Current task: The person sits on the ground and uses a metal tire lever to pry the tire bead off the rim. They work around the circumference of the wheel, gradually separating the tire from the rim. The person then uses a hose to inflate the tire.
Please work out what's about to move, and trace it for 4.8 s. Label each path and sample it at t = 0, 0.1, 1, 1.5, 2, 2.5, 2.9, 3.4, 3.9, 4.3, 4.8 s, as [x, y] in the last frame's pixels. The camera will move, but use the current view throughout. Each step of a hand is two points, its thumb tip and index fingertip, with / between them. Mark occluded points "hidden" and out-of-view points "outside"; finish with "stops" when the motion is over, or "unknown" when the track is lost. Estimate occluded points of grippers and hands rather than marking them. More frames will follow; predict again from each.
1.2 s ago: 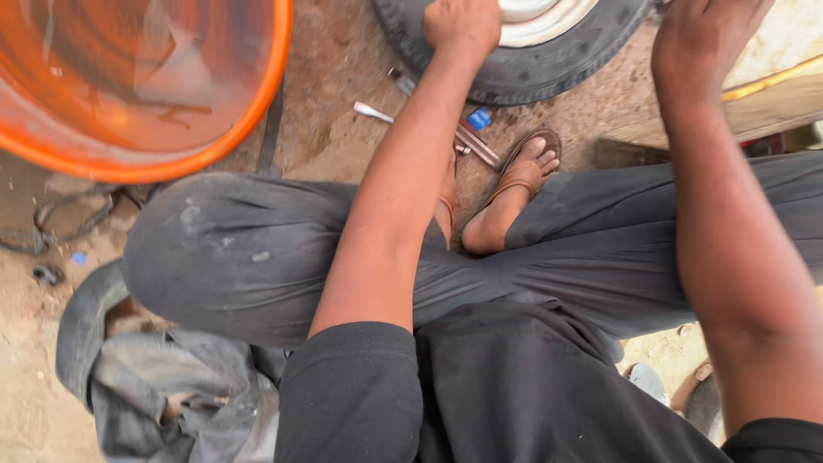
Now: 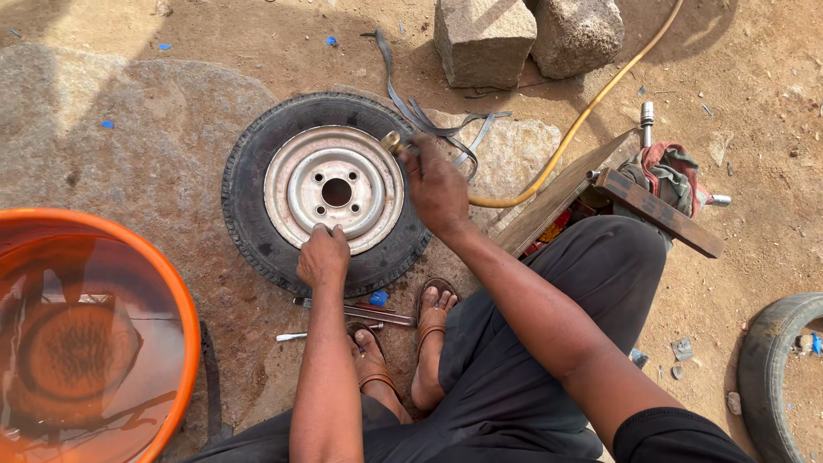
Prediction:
yellow air hose with brass nozzle: [556, 157] [555, 169] [540, 180] [537, 171] [536, 169] [536, 171] [536, 168] [531, 172] [519, 183] [513, 189] [513, 191]
left hand: [336, 229]/[326, 237] [331, 229]/[317, 232] [325, 202]/[304, 203] [352, 189]/[319, 160] [352, 193]/[329, 164] [352, 193]/[331, 167] [351, 193]/[333, 168] [350, 194]/[333, 169] [352, 191]/[333, 167] [348, 189]/[333, 168] [351, 190]/[333, 175]
right hand: [410, 157]/[416, 148] [381, 190]/[391, 184] [348, 238]/[353, 231] [351, 242]/[346, 226] stops

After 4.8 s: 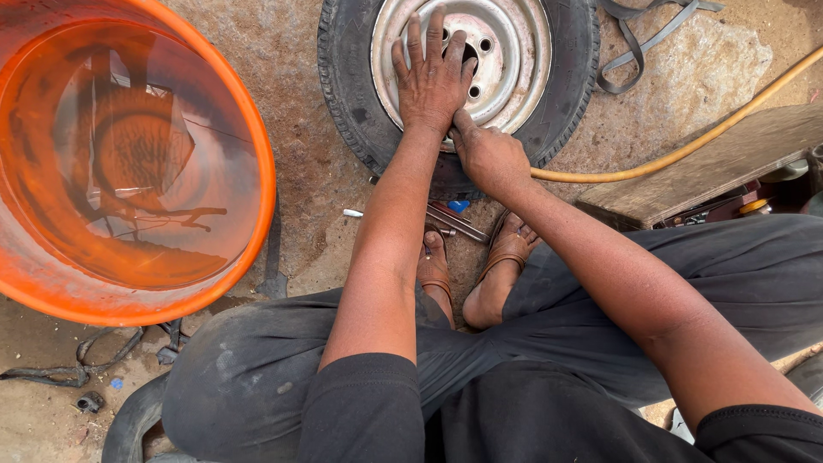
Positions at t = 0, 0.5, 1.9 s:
left hand: [472, 60]/[458, 31] [477, 66]/[463, 53] [477, 65]/[460, 61]

